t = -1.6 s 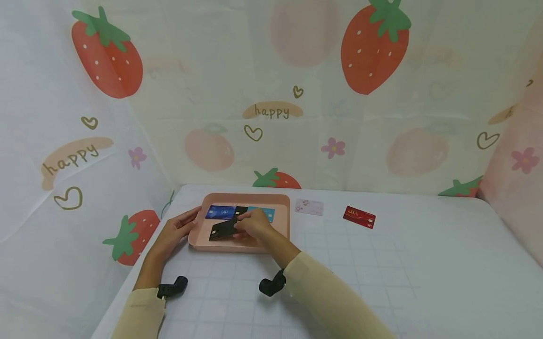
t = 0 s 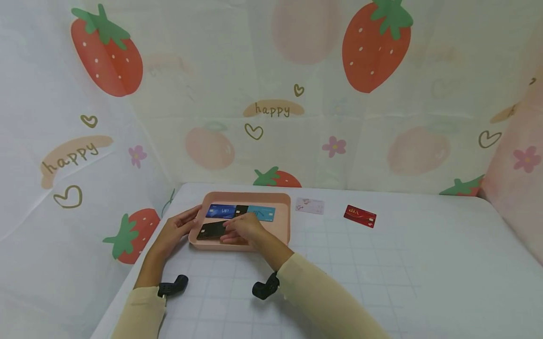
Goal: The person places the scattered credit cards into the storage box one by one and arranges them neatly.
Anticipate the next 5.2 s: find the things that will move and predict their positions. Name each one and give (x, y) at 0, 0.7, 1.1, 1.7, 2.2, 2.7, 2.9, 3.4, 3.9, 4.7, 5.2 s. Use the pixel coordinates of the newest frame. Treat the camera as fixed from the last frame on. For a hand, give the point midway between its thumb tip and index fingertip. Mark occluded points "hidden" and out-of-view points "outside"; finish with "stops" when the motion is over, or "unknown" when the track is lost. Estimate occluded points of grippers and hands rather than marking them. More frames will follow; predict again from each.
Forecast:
right hand: (224, 222) (226, 221) (225, 222) (226, 221) (230, 219) (234, 214) (237, 213) (250, 215) (269, 216) (298, 215) (311, 210)

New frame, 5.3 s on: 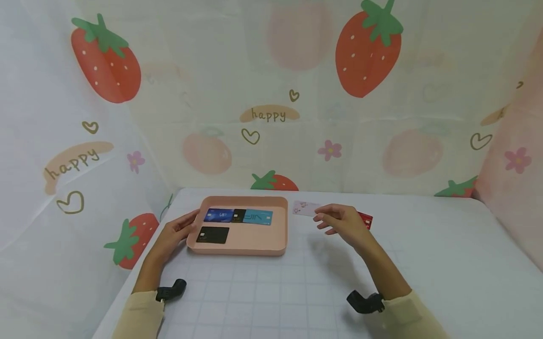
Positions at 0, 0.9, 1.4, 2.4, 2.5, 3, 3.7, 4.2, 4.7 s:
right hand: (311, 211) (332, 206) (347, 206) (356, 217) stops

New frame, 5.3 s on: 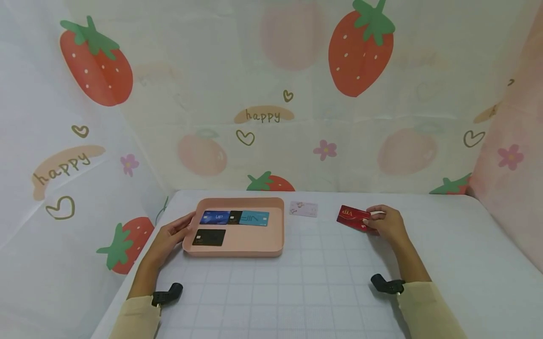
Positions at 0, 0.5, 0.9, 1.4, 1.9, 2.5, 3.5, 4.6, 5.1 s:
red VIP card: (354, 218) (352, 214) (346, 213) (338, 211) (332, 211) (320, 214) (299, 223) (274, 224) (265, 225)
right hand: (356, 212) (353, 208) (348, 206) (341, 204) (334, 204) (324, 205) (304, 213) (280, 214) (270, 213)

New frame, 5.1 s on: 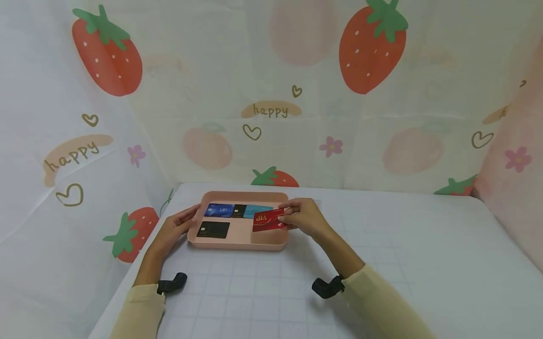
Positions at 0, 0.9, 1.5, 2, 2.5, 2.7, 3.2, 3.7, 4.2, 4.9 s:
red VIP card: (270, 219) (256, 227) (248, 228) (243, 229) stops
right hand: (275, 208) (260, 215) (253, 216) (249, 217) (247, 219) (247, 219) (248, 219) (250, 218) (250, 217) (252, 212)

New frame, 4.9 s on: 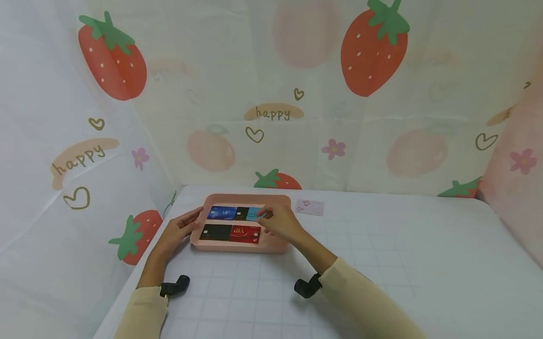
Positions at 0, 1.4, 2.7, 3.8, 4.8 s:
right hand: (255, 214) (285, 199) (307, 199) (311, 206) (311, 205)

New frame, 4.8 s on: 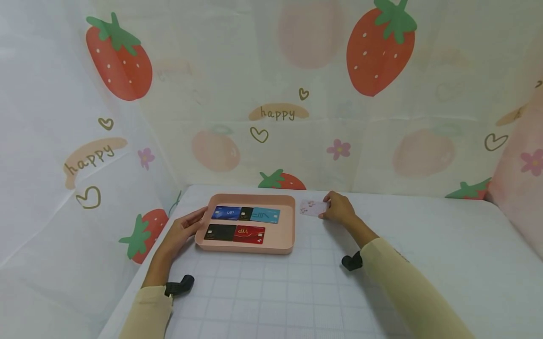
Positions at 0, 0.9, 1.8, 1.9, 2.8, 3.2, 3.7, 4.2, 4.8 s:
pale pink floral card: (314, 208) (315, 207) (313, 208) (313, 208) (312, 208) (308, 211) (299, 214) (290, 217) (282, 223)
right hand: (316, 205) (318, 204) (317, 203) (317, 203) (315, 203) (312, 204) (304, 206) (296, 209) (287, 213)

